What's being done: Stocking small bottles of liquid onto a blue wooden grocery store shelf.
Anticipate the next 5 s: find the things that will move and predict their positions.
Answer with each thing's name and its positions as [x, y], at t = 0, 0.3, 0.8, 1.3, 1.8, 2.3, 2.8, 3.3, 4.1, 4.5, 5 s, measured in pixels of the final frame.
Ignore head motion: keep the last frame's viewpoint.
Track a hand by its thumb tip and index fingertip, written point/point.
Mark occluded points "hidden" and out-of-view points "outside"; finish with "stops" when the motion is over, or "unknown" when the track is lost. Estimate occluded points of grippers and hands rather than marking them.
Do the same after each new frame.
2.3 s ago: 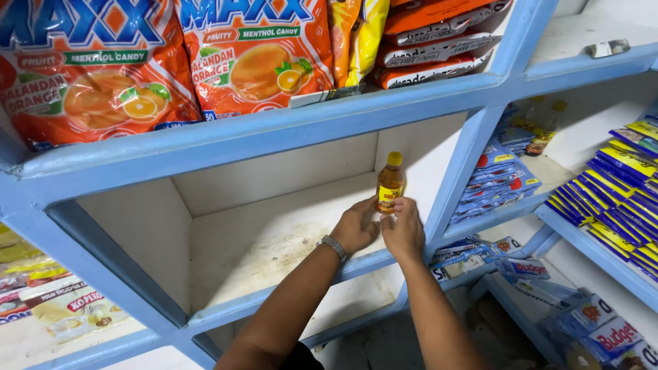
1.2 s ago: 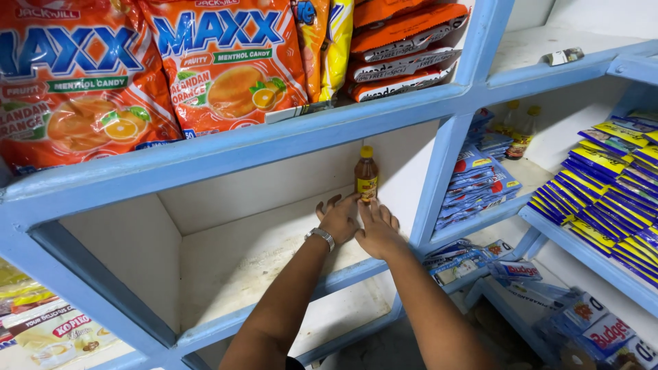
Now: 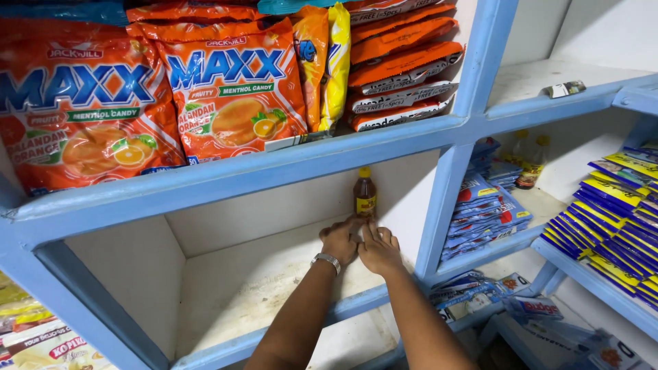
left hand: [354, 240]/[363, 220] [356, 239]/[363, 217] [354, 236]/[360, 214] [352, 237]/[357, 210] [354, 233]/[358, 210] [412, 308]/[420, 292] outside outside outside outside outside
right hand: [364, 244]/[366, 225] [364, 243]/[364, 229] [360, 239]/[362, 228] [365, 242]/[370, 220] [368, 269]/[364, 266] [379, 317]/[378, 287] outside outside outside outside outside

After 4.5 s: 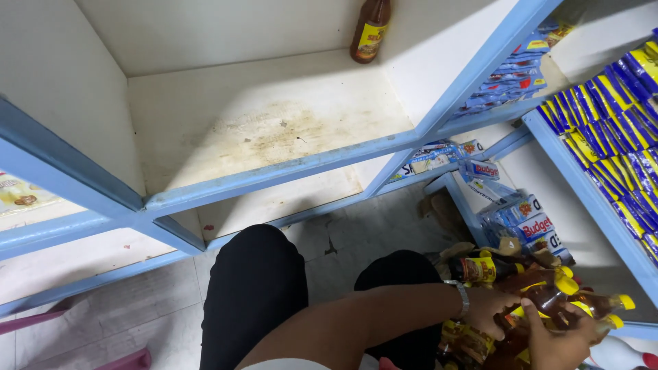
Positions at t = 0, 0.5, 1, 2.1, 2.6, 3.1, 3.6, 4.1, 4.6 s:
small yellow-capped bottle of amber liquid: [541, 300] [540, 299] [529, 285] [428, 195] [379, 108] [380, 99] [391, 81] [392, 75] [400, 67]
left hand: [499, 341]/[526, 302] [507, 330]/[516, 285] [515, 306]/[507, 273] [419, 217]/[421, 182] [376, 138]/[370, 98] [373, 125]/[366, 95] [375, 130]/[373, 87] [366, 127]/[369, 81] [372, 116]/[374, 83]
right hand: [527, 304]/[560, 313] [525, 298]/[565, 311] [521, 286]/[555, 295] [430, 220]/[461, 189] [383, 137]/[413, 99] [378, 128]/[402, 97] [382, 117]/[409, 92] [380, 119]/[398, 96] [387, 116]/[400, 90]

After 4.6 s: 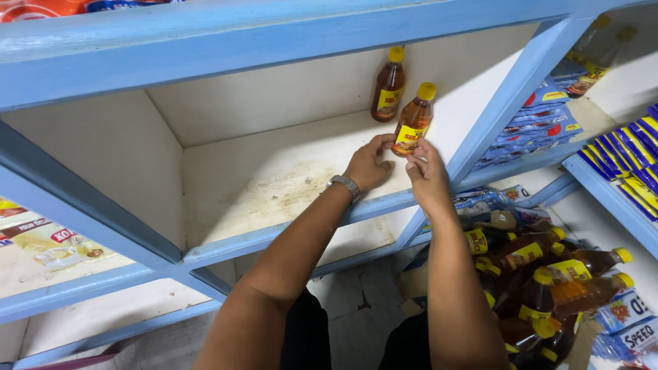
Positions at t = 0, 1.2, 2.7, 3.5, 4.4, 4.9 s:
small yellow-capped bottle of amber liquid: [413, 122] [407, 96] [406, 113] stops
left hand: [393, 166]/[393, 135] [391, 154]/[383, 114] [313, 226]/[314, 205] [273, 319]/[273, 305] [496, 312]/[505, 303] [497, 321]/[498, 313]
right hand: [408, 165]/[419, 139] [400, 150]/[413, 122] [443, 316]/[444, 321] [464, 357]/[457, 344] [536, 317]/[566, 295] [509, 334]/[540, 315]

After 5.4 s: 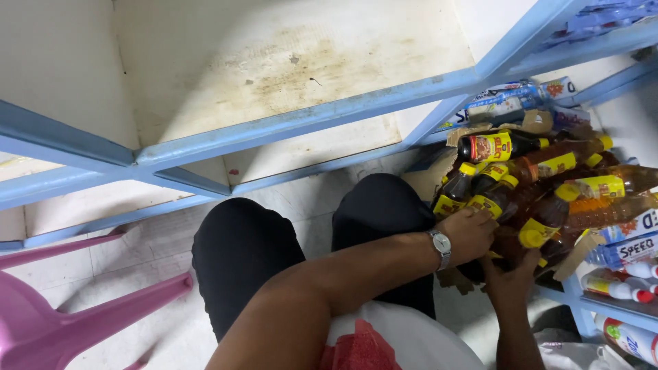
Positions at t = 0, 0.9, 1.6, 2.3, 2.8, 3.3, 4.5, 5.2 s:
small yellow-capped bottle of amber liquid: [511, 245] [513, 237] [451, 172] [361, 78] [388, 55] [393, 41] outside [469, 6]
left hand: [477, 246]/[482, 239] [475, 264]/[499, 213] [415, 198]/[437, 138] [348, 131]/[322, 55] [361, 126]/[358, 66] [365, 120]/[357, 64] [415, 78]/[427, 7] [406, 146]/[426, 109]
right hand: [483, 256]/[515, 241] [483, 248]/[527, 227] [444, 189]/[500, 164] [374, 105]/[406, 55] [387, 82]/[424, 39] [390, 76]/[428, 27] [408, 50]/[480, 1] [425, 89]/[451, 53]

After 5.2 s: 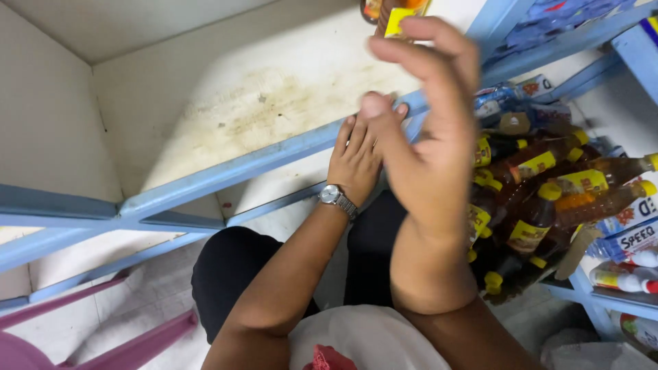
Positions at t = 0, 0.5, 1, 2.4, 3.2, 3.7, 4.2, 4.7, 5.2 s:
small yellow-capped bottle of amber liquid: hidden hidden hidden [495, 195] [551, 189] [497, 176] [448, 96] [436, 44] [464, 27]
brown cardboard sheet: hidden hidden hidden hidden hidden outside outside outside [211, 325]
left hand: [384, 147]/[396, 110] [464, 210]/[468, 154] [479, 224]/[487, 186] [480, 225]/[499, 193] [502, 227]/[536, 192] [477, 201]/[480, 158] [431, 126]/[418, 79] [273, 222]/[263, 183] [242, 225]/[236, 212]
right hand: [369, 97]/[383, 62] [542, 219]/[548, 208] [496, 220]/[498, 208] [470, 233]/[497, 207] [502, 225]/[554, 197] [471, 204]/[518, 175] [428, 122]/[476, 84] [425, 91]/[467, 48] [373, 220]/[375, 169]

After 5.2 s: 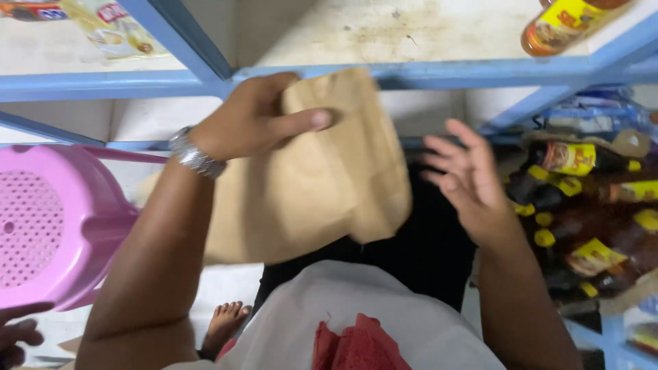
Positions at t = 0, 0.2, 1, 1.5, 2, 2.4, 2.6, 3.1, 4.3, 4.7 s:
brown cardboard sheet: [288, 180] [366, 186] [407, 205] [402, 208] [393, 198] [387, 212] [382, 223] [315, 227] [357, 230] [360, 223]
left hand: [322, 122]/[313, 114] [414, 153]/[403, 109] [330, 192]/[334, 136] [333, 181]/[327, 135] [314, 181]/[314, 130] unknown
right hand: [443, 170]/[466, 119] [448, 203]/[478, 149] outside outside [439, 334]/[456, 325] [471, 334]/[473, 324] [521, 341]/[516, 324] [415, 239]/[436, 210] [611, 273]/[643, 261] [585, 279]/[617, 267]

